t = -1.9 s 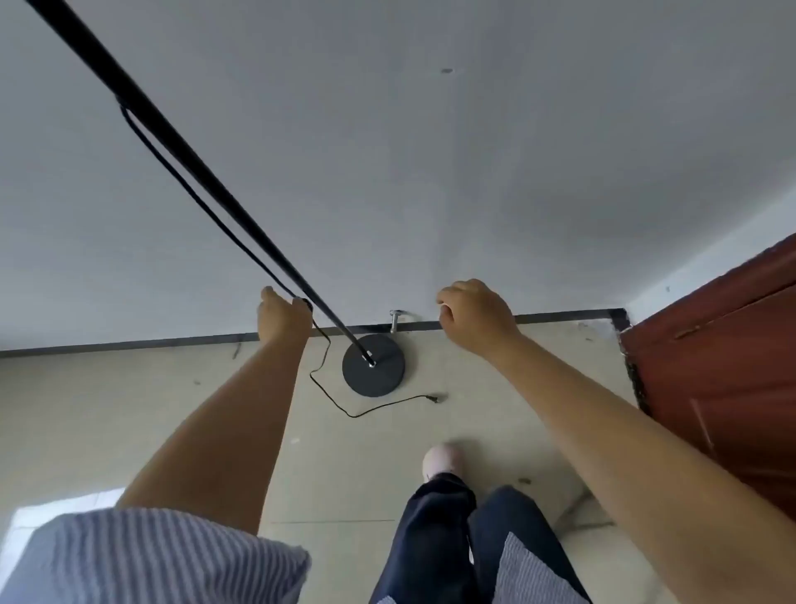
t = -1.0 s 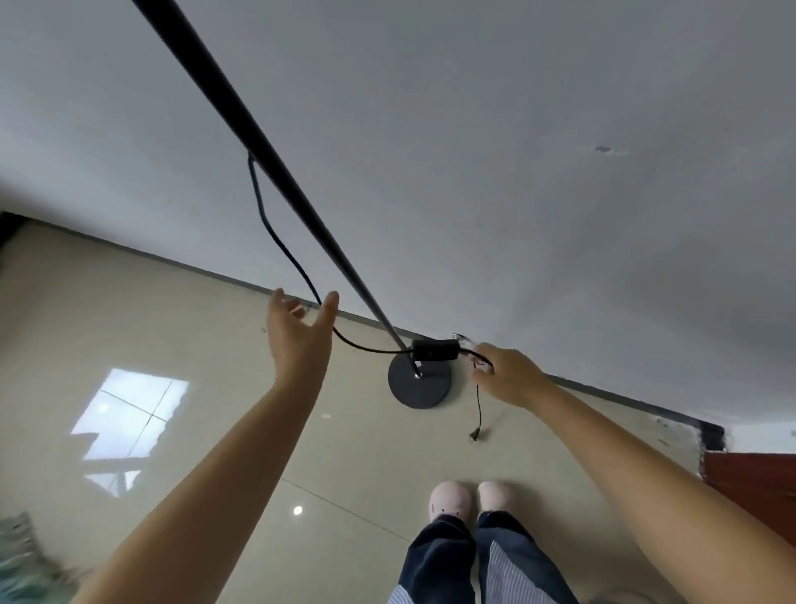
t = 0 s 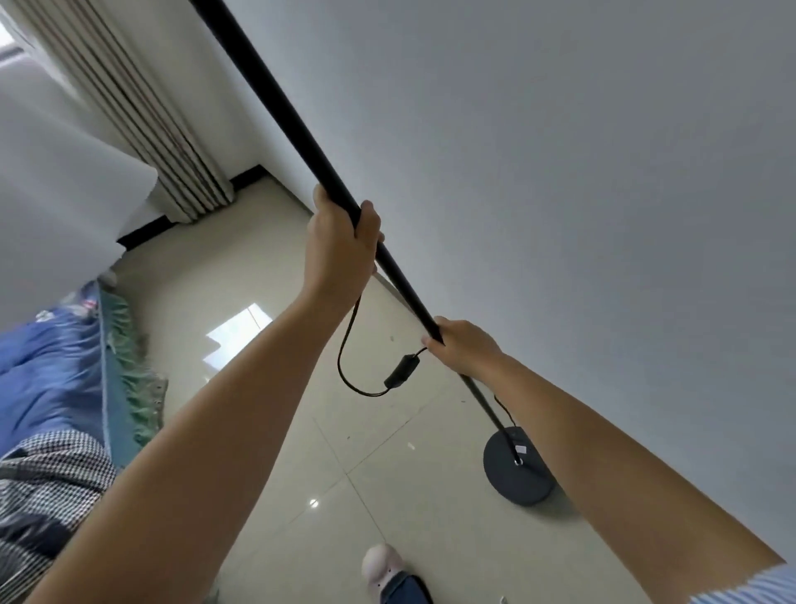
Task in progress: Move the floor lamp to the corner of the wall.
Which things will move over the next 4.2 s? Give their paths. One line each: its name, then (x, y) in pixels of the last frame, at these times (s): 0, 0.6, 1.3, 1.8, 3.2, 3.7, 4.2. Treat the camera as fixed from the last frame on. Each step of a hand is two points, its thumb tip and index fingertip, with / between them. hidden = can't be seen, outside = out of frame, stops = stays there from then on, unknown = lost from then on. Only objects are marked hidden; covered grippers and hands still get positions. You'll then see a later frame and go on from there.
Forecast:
black floor lamp with white shade: (383, 258) (173, 173) (101, 124) (99, 77) (123, 19) (137, 25) (141, 23)
black power cord with inline switch: (403, 370) (228, 311) (130, 193) (123, 134) (131, 60) (145, 65) (150, 61)
left hand: (357, 198)/(349, 197) (133, 170)/(121, 162) (55, 88)/(43, 81) (61, 43)/(53, 38) outside outside outside
right hand: (423, 335)/(434, 344) (240, 279)/(251, 282) (141, 173)/(142, 170) (130, 118)/(136, 115) (139, 52)/(136, 48) (147, 52)/(154, 55) (152, 49)/(160, 52)

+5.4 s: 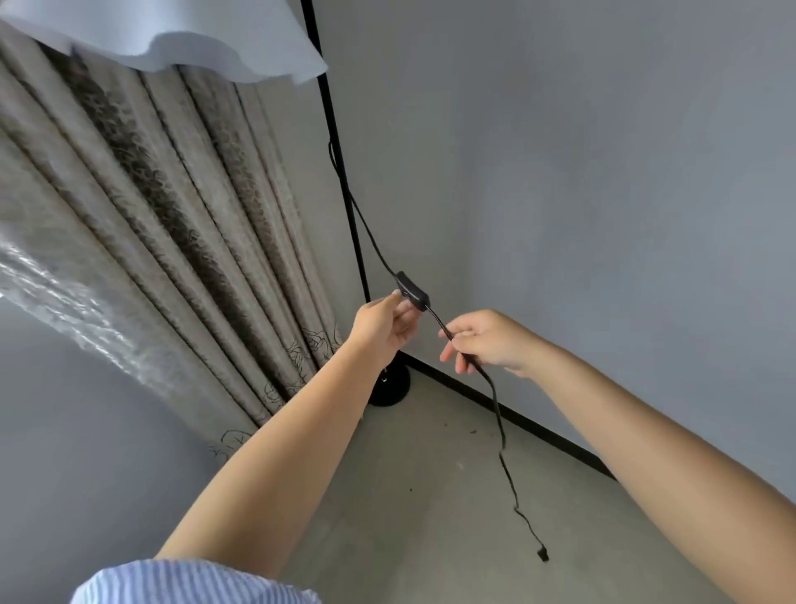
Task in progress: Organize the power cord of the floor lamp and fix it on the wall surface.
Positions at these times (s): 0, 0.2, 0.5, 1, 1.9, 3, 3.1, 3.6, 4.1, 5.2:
black power cord with inline switch: (435, 318) (462, 339) (496, 417) (508, 405) (440, 306) (427, 306) (429, 304) (436, 303) (444, 314) (498, 321)
left hand: (399, 298)/(402, 298) (429, 302)/(426, 295) (440, 340)/(406, 301) (461, 396)/(462, 412) (426, 304)/(421, 313) (408, 308)/(406, 316) (407, 309)/(408, 316) (411, 310)/(412, 311) (421, 307)/(428, 304) (492, 315)/(490, 313)
right hand: (460, 338)/(439, 336) (482, 391)/(469, 405) (552, 502)/(550, 524) (552, 420)/(540, 425) (451, 303)/(449, 307) (440, 302)/(440, 303) (442, 300)/(442, 301) (454, 305)/(453, 302) (454, 331)/(450, 324) (507, 318)/(507, 318)

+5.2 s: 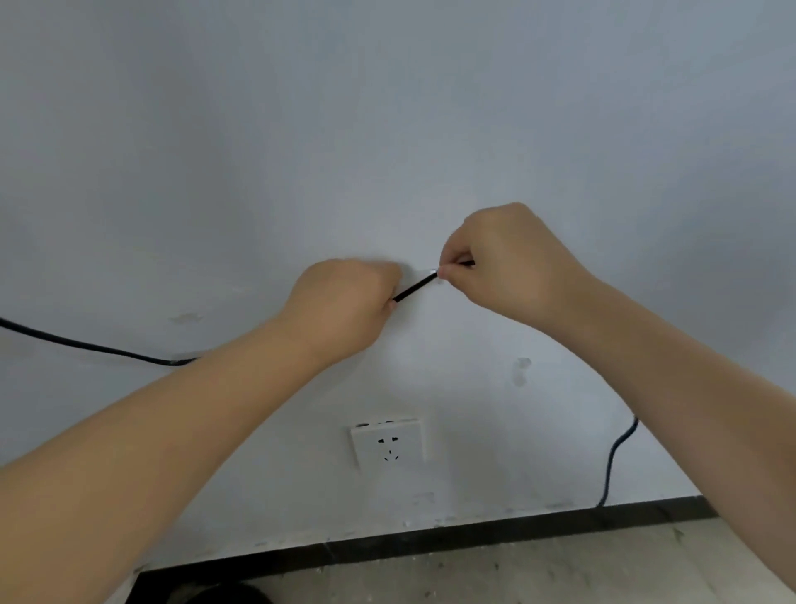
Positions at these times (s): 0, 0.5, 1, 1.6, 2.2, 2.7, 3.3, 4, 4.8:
black power cord with inline switch: (415, 286) (439, 266) (462, 263) (495, 323) (524, 389) (532, 388) (537, 382) (510, 382) (493, 433)
left hand: (389, 286)/(378, 286) (398, 273)/(437, 240) (420, 298)/(415, 294) (412, 302)/(437, 301) (496, 368)/(491, 371) (472, 368)/(496, 365) (521, 345)/(504, 354) (493, 338)/(497, 354) (367, 534)/(378, 526)
right hand: (440, 250)/(436, 259) (450, 249)/(473, 252) (481, 246)/(499, 250) (530, 344)/(536, 355) (542, 402)/(549, 416) (542, 397)/(532, 403) (543, 390)/(536, 395) (494, 421)/(488, 417) (458, 485)/(450, 480)

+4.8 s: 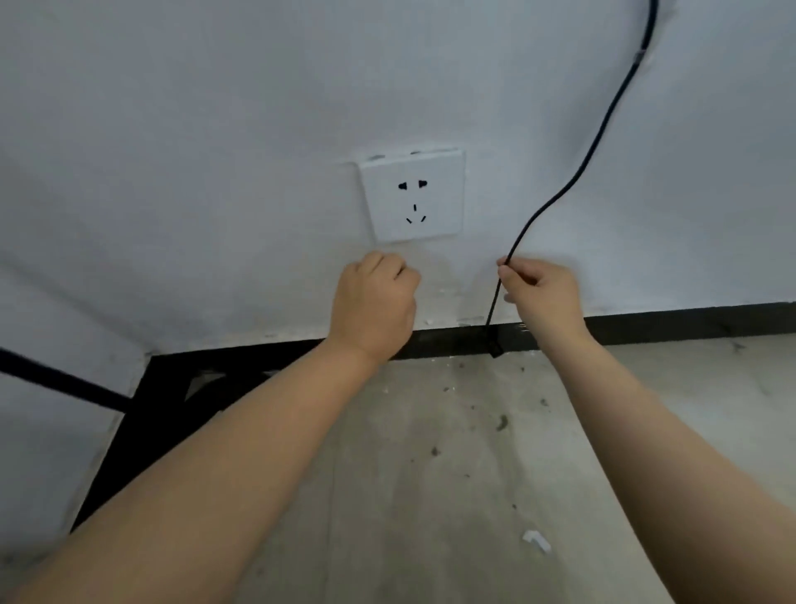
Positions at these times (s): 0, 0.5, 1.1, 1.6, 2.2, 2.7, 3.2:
black power cord with inline switch: (560, 196) (517, 225) (526, 224) (543, 207) (556, 199) (547, 205) (565, 216)
left hand: (384, 313)/(397, 304) (405, 332)/(398, 304) (406, 306)/(406, 319) (414, 308)/(412, 317) (401, 345)/(409, 343) (403, 314)/(408, 318) (405, 320)/(408, 315)
right hand: (501, 264)/(489, 262) (461, 274)/(450, 274) (463, 274)/(463, 288) (468, 272)/(473, 290) (473, 277)/(470, 286) (474, 280)/(473, 292) (503, 279)/(498, 297)

